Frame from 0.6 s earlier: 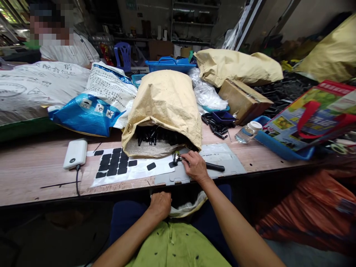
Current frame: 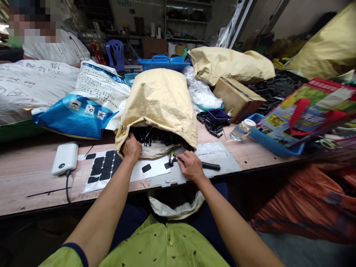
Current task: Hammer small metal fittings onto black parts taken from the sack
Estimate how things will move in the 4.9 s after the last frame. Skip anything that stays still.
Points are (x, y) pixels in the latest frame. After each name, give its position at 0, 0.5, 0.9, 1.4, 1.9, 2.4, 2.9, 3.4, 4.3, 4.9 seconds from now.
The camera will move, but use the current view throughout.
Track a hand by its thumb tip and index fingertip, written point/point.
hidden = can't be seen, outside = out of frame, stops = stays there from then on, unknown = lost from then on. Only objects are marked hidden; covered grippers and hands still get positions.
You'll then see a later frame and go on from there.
small hammer with black handle: (197, 162) (198, 163) (197, 163) (186, 172) (184, 169) (193, 165) (197, 163) stops
slim black plastic part: hidden (154, 165) (158, 167) (155, 167) (155, 167) (156, 168) (155, 168) (172, 193) hidden hidden
left hand: (137, 141)/(135, 137) (153, 167)/(154, 159) (158, 168)/(158, 165) (157, 169)/(159, 165) (157, 170)/(159, 166) (155, 171)/(157, 166) (156, 172)/(157, 167) (170, 195)/(173, 191) (162, 164)/(162, 164) (147, 144)/(143, 144)
right hand: (180, 161)/(177, 157) (179, 160)/(177, 157) (179, 160)/(177, 157) (169, 165)/(164, 160) (169, 163)/(163, 159) (177, 159)/(172, 156) (181, 159)/(177, 156) stops

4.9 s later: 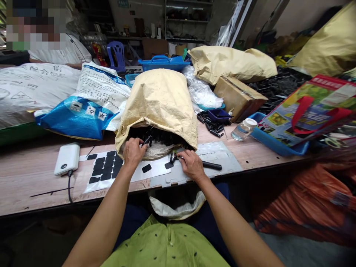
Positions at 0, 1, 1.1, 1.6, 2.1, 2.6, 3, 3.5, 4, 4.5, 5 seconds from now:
small hammer with black handle: (197, 162) (190, 166) (186, 168) (178, 171) (186, 169) (194, 161) stops
slim black plastic part: (145, 142) (155, 167) (155, 167) (152, 167) (155, 167) (156, 167) (156, 168) (179, 203) hidden hidden hidden
left hand: (146, 144)/(143, 144) (157, 170)/(156, 165) (158, 169)/(157, 165) (157, 169)/(156, 166) (157, 170)/(157, 165) (155, 172)/(156, 165) (155, 170)/(156, 166) (177, 204)/(178, 202) (172, 204)/(171, 200) (145, 136)/(141, 135) (150, 159)/(149, 155)
right hand: (181, 159)/(178, 156) (176, 158)/(170, 154) (170, 161)/(165, 158) (162, 166)/(156, 162) (169, 163)/(164, 159) (178, 158)/(174, 156) stops

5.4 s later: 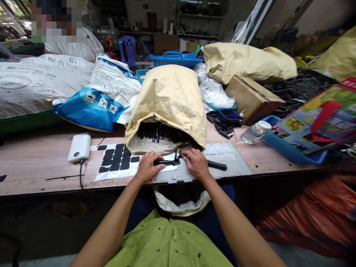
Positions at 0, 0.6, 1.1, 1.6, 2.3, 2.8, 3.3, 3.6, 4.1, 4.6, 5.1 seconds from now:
small hammer with black handle: (203, 161) (190, 167) (191, 167) (200, 162) stops
slim black plastic part: (164, 162) (163, 162) (163, 161) (163, 162) (163, 163) (182, 200) hidden hidden hidden hidden hidden
slim black plastic part: hidden hidden hidden hidden hidden hidden hidden hidden hidden (153, 147) (161, 162)
left hand: (164, 164)/(163, 160) (164, 165)/(163, 160) (164, 164)/(163, 160) (163, 165)/(163, 160) (163, 165)/(163, 161) (179, 200)/(179, 199) (177, 194)/(179, 190) (180, 183)/(183, 187) (146, 132)/(142, 133) (156, 149)/(154, 146) (165, 165)/(163, 162)
right hand: (185, 157)/(183, 154) (174, 158)/(168, 154) (174, 159)/(169, 155) (184, 155)/(178, 151) (185, 156)/(181, 153) stops

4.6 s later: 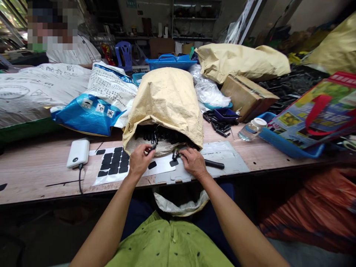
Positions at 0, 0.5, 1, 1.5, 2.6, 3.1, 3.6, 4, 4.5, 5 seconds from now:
small hammer with black handle: (200, 160) (200, 161) (194, 163) (186, 169) (200, 162) stops
slim black plastic part: (151, 149) (160, 164) (160, 163) (158, 163) (161, 165) (176, 181) hidden hidden hidden hidden
left hand: (154, 150)/(152, 148) (163, 166)/(161, 163) (163, 166)/(163, 162) (164, 166)/(162, 164) (161, 169)/(164, 162) (175, 184)/(177, 180) unknown
right hand: (182, 157)/(180, 153) (182, 157)/(180, 153) (179, 154)/(174, 150) (168, 163)/(162, 159) (183, 157)/(179, 153) stops

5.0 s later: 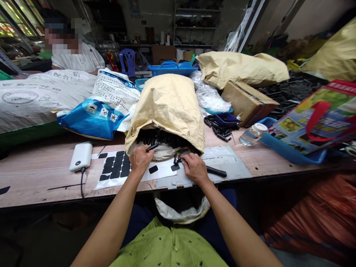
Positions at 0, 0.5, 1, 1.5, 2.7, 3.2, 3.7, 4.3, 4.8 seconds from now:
small hammer with black handle: (202, 167) (202, 166) (199, 169) (189, 177) (204, 167) stops
slim black plastic part: (152, 148) (166, 170) (164, 170) (160, 168) (164, 170) (184, 200) hidden hidden hidden
left hand: (152, 152)/(151, 148) (164, 174)/(168, 165) (166, 172)/(165, 168) (165, 173)/(163, 170) (165, 173)/(165, 168) (183, 204)/(183, 200) (178, 202)/(181, 196) (157, 142)/(152, 141) (163, 170)/(162, 167)
right hand: (184, 161)/(181, 158) (184, 162)/(181, 158) (182, 159)/(178, 155) (171, 168)/(167, 165) (185, 160)/(183, 157) stops

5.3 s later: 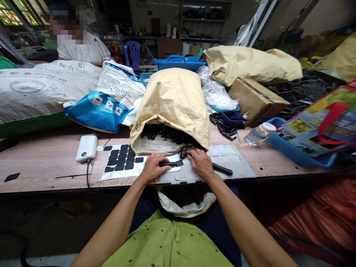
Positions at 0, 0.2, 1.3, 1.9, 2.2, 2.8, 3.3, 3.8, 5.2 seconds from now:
small hammer with black handle: (207, 164) (206, 165) (207, 164) (206, 163) (206, 162) (207, 163) (207, 163) (206, 163) (196, 170)
slim black plastic part: (168, 164) (167, 165) (167, 165) (168, 165) (189, 201) hidden hidden hidden hidden
slim black plastic part: hidden hidden hidden hidden hidden hidden hidden (156, 141) (167, 163)
left hand: (170, 167)/(169, 163) (170, 168)/(169, 163) (168, 168)/(168, 163) (171, 169)/(171, 166) (188, 203)/(187, 201) unknown
right hand: (189, 156)/(187, 153) (188, 155)/(184, 152) (188, 157)/(185, 154) (188, 156)/(186, 153) (188, 157)/(186, 153) (188, 156)/(186, 153) (188, 157)/(187, 153) (188, 157)/(187, 153) (177, 161)/(173, 157)

